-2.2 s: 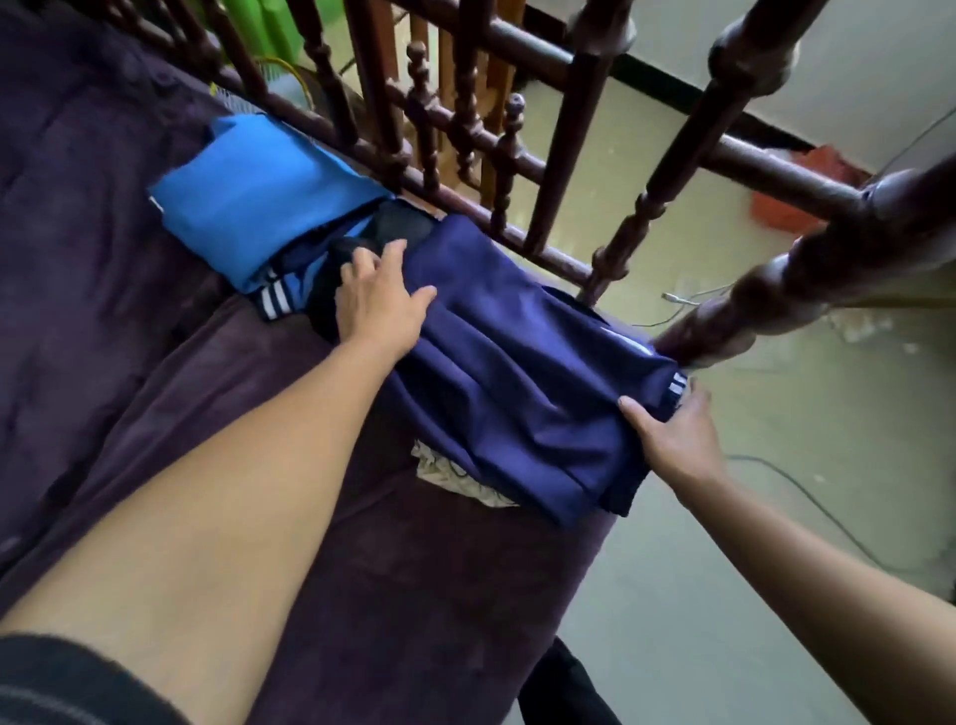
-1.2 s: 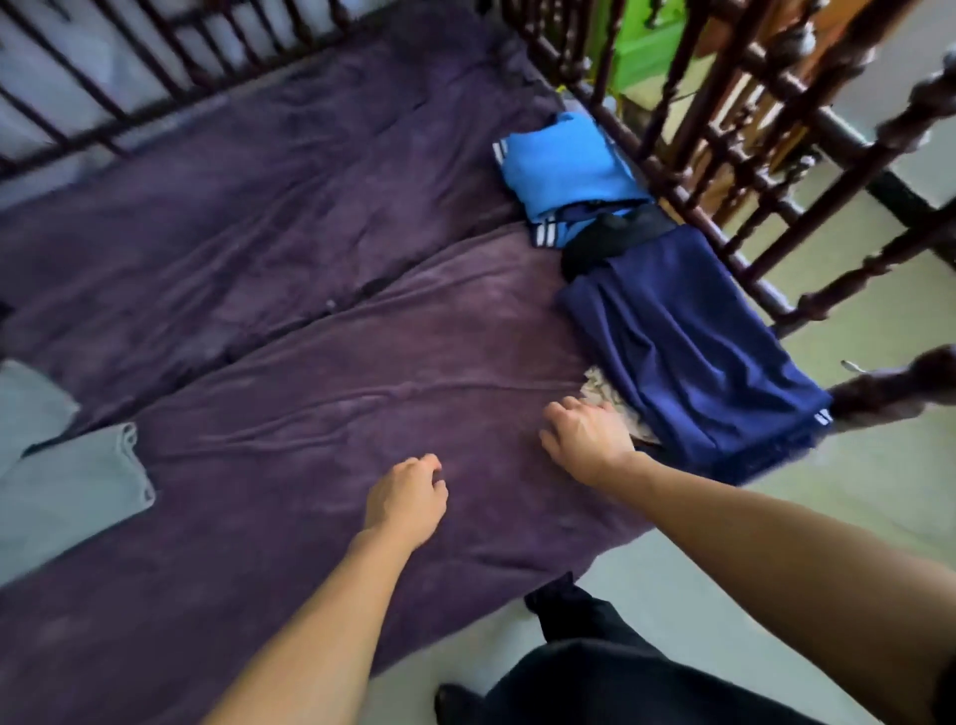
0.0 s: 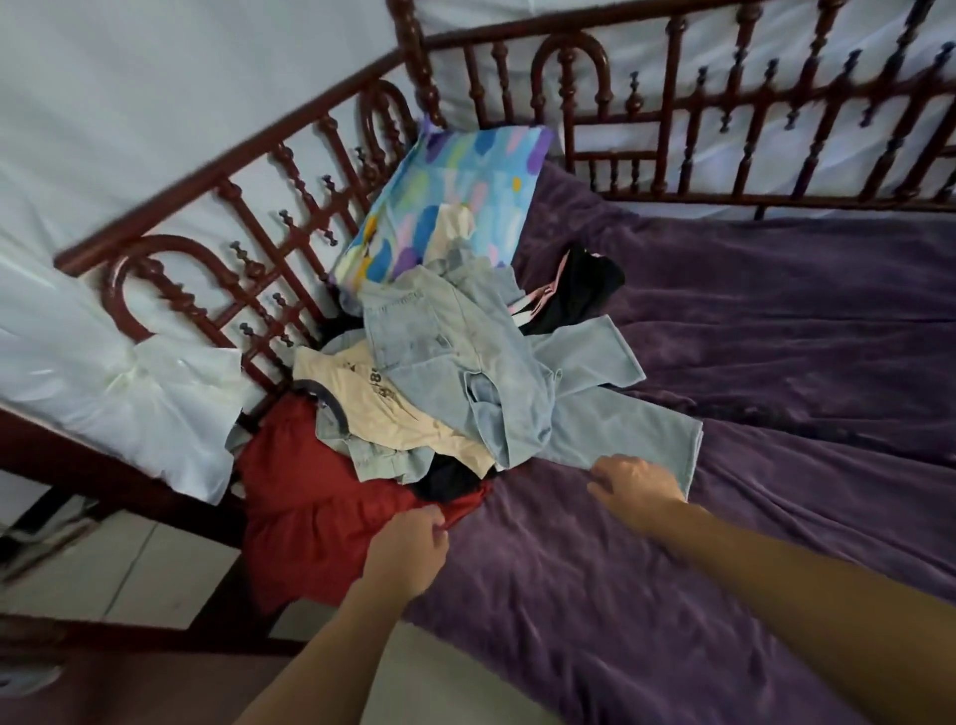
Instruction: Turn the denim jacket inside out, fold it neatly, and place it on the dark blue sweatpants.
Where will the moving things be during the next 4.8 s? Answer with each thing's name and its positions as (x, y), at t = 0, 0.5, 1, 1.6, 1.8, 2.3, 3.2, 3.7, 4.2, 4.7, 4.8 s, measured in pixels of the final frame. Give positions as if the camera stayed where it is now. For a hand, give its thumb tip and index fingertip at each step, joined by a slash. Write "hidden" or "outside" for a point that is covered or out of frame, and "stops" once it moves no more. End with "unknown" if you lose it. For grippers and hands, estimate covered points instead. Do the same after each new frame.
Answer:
light blue sleeveless denim jacket: (456, 351) (456, 351) (443, 336) (452, 332) (475, 358) (471, 387) (475, 360) (525, 386) (562, 355) (527, 328) (519, 323)
left hand: (443, 525)/(444, 516) (402, 433)/(406, 433) (447, 407)/(473, 393) (461, 389)/(445, 397) (452, 346)/(431, 355) (460, 292)/(426, 311) (451, 297)/(451, 265) (524, 316)/(524, 328) (561, 183)/(571, 197) (495, 141)/(524, 139) (475, 139)/(498, 146)
right hand: (587, 479)/(593, 472) (514, 446)/(520, 448) (518, 427)/(526, 435) (558, 353)/(553, 358) (570, 345)/(568, 351) (579, 450)/(580, 417) (561, 350)/(554, 362) (612, 374)/(621, 377) (759, 445)/(759, 434) (615, 376)/(617, 373) (618, 350)/(630, 370)

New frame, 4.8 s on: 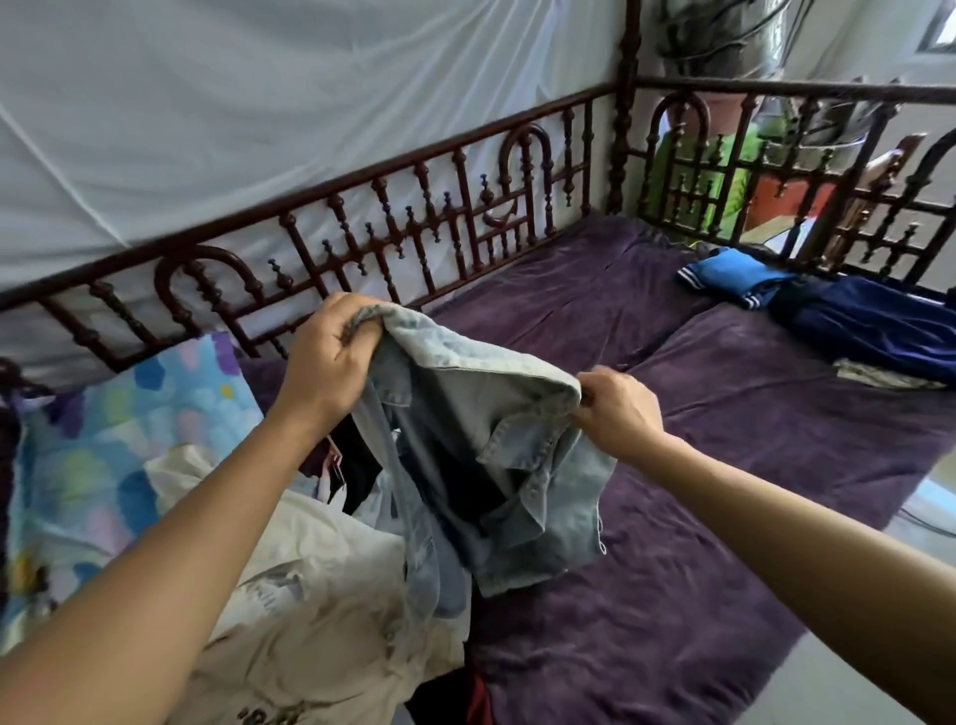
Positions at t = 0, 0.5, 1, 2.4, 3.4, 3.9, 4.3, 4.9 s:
light blue sleeveless denim jacket: (471, 448) (517, 414) (548, 407) (794, 385) (777, 399) (758, 412) (753, 422) (753, 433)
left hand: (376, 317)/(392, 315) (423, 353)/(414, 381) (381, 251)/(372, 282) (774, 264)/(766, 268) (738, 375)/(731, 377) (740, 439)/(727, 440) (724, 446)/(699, 435) (669, 469)/(663, 457)
right hand: (564, 400)/(580, 406) (584, 254)/(605, 278) (635, 233)/(634, 277) (913, 316)/(911, 325) (825, 343)/(820, 342) (804, 341)/(805, 339) (826, 353)/(824, 343) (796, 388)/(789, 392)

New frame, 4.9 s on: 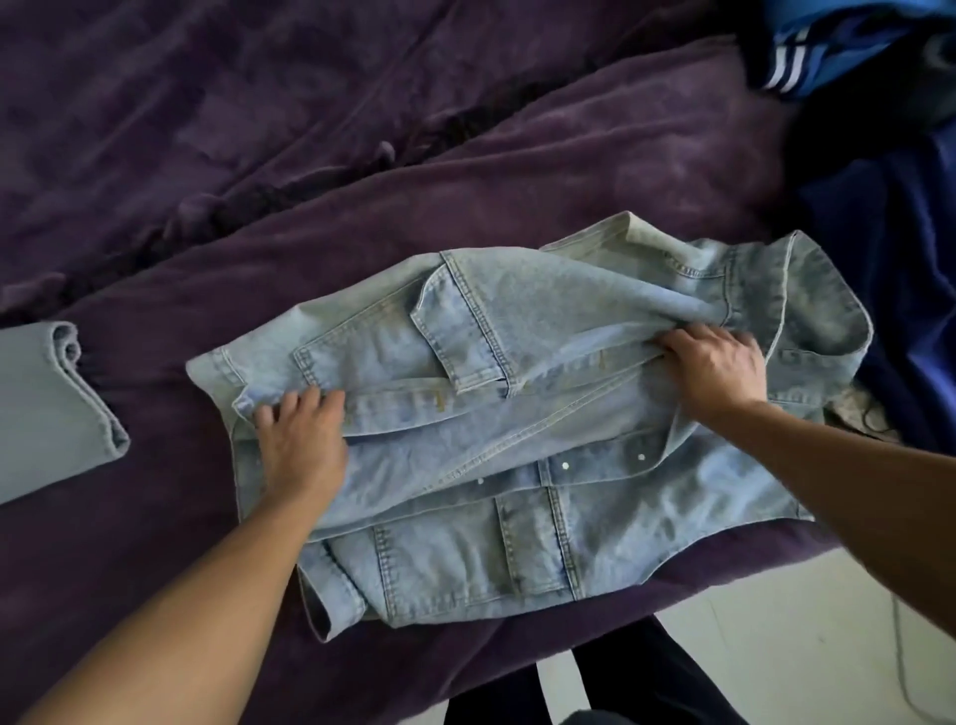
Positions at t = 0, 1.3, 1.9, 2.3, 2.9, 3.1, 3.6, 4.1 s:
light blue sleeveless denim jacket: (515, 426) (512, 376) (518, 393) (509, 388) (500, 376) (515, 396) (548, 480) (502, 362)
left hand: (319, 446)/(329, 413) (268, 281)/(258, 253) (354, 510)/(358, 496) (272, 433)/(270, 406) (369, 627)/(392, 573) (372, 609)/(387, 583) outside/(369, 700) (189, 370)/(207, 340)
right hand: (670, 359)/(663, 348) (644, 178)/(653, 120) (676, 448)/(674, 427) (709, 340)/(703, 298) (767, 477)/(746, 441) (778, 492)/(770, 471) (872, 527)/(842, 514) (819, 203)/(808, 183)

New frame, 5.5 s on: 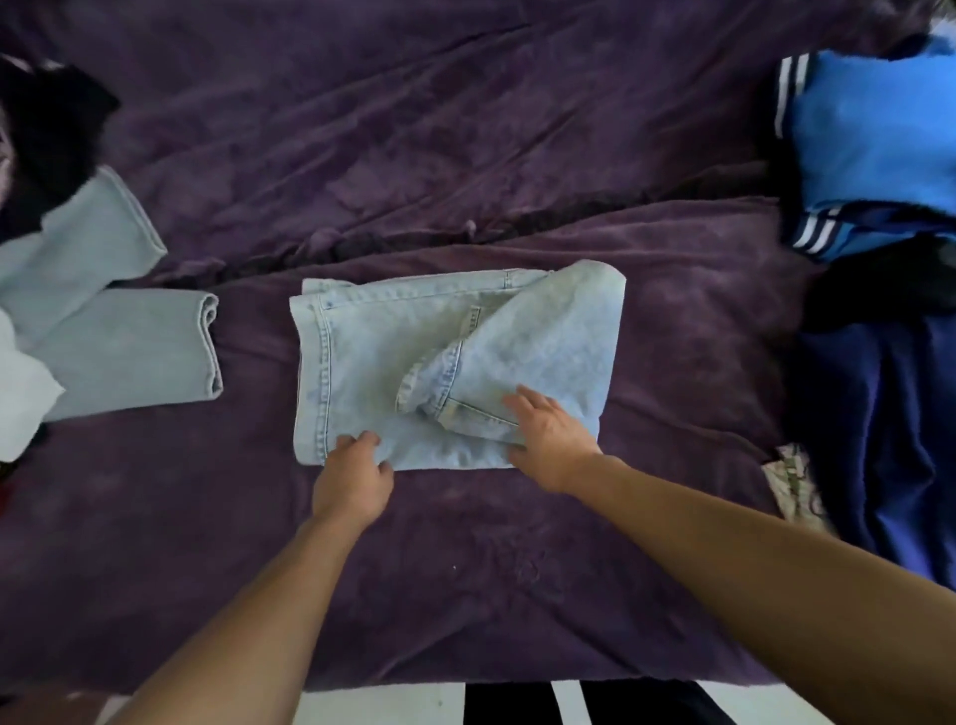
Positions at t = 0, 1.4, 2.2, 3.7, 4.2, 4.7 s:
light blue sleeveless denim jacket: (463, 366) (427, 372) (321, 363) (937, 227) outside outside
left hand: (385, 460)/(375, 437) (366, 401)/(356, 388) (293, 379)/(286, 349) (834, 194)/(773, 162) (935, 237)/(883, 187) (823, 302)/(796, 288)
right hand: (518, 447)/(507, 399) (502, 349)/(529, 330) (372, 378)/(395, 339) outside outside outside

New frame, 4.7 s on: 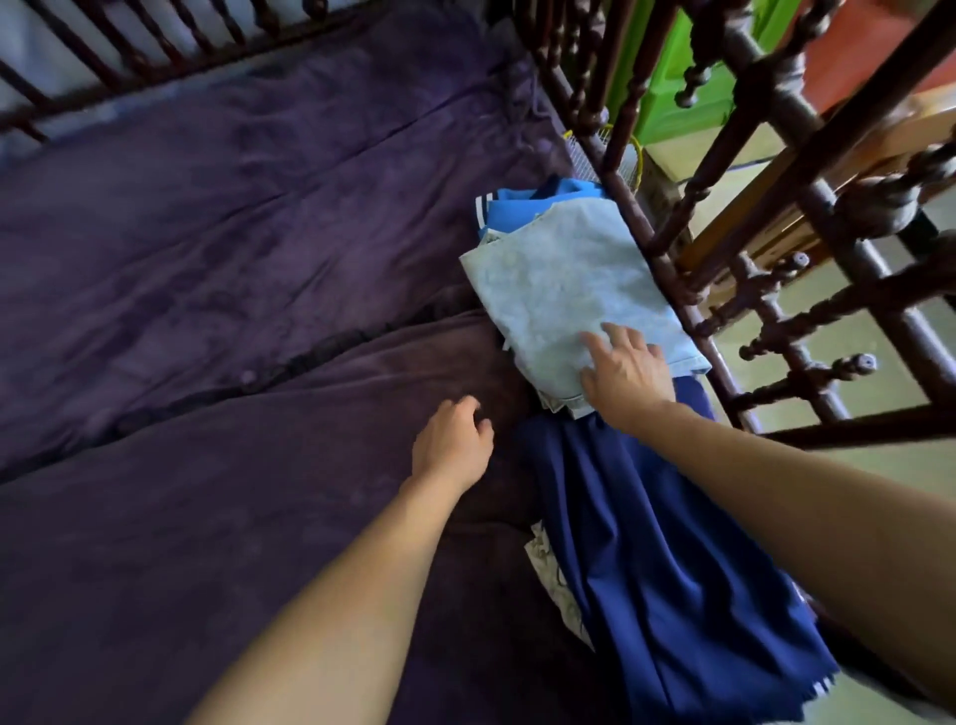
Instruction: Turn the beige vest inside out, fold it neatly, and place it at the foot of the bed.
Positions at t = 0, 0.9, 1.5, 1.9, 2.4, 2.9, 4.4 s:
left hand: (485, 413)/(476, 399) outside outside outside outside outside unknown
right hand: (588, 372)/(589, 341) outside outside outside outside outside unknown

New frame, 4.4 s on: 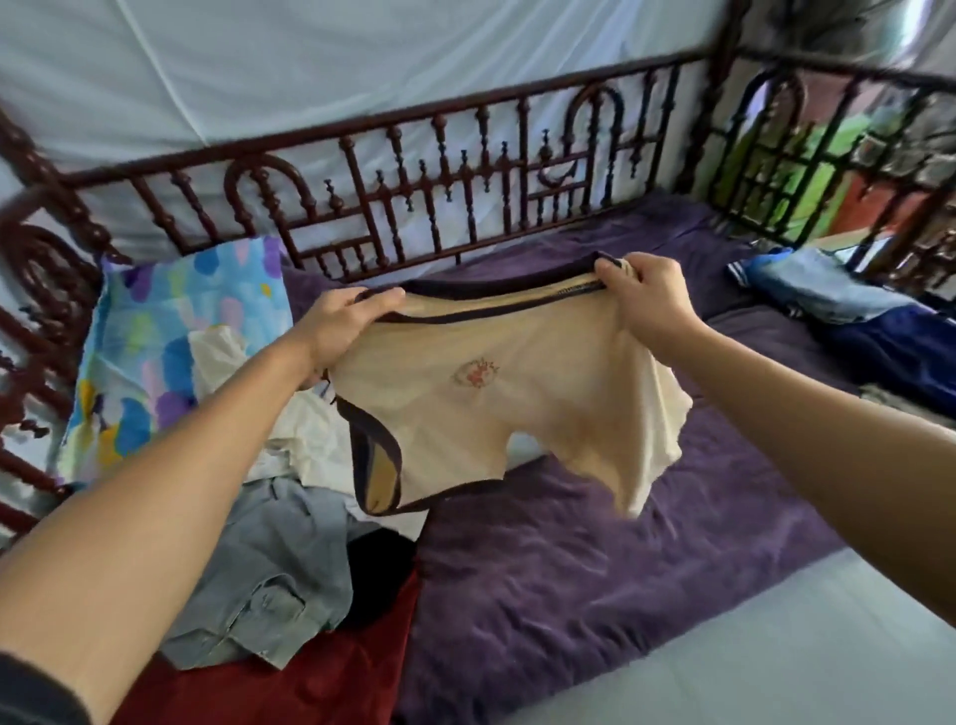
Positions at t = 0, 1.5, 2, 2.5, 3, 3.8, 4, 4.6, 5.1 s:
beige vest with dark trim: (500, 389) (509, 395) (540, 394) (519, 365) (483, 323) (747, 405) (775, 411) (730, 432) (715, 425)
left hand: (406, 291)/(403, 309) (469, 354)/(466, 342) (515, 289)/(496, 303) (408, 285)/(408, 283) (414, 148)/(425, 155) (748, 296)/(753, 301) (791, 311)/(790, 317) (743, 475)/(728, 474) (688, 524)/(691, 514)
right hand: (597, 260)/(629, 291) (551, 301)/(552, 302) (588, 299)/(589, 295) (622, 265)/(617, 258) (611, 287)/(605, 279) (899, 394)/(888, 407) (929, 417)/(923, 425) (843, 464)/(819, 451) (908, 443)/(893, 441)

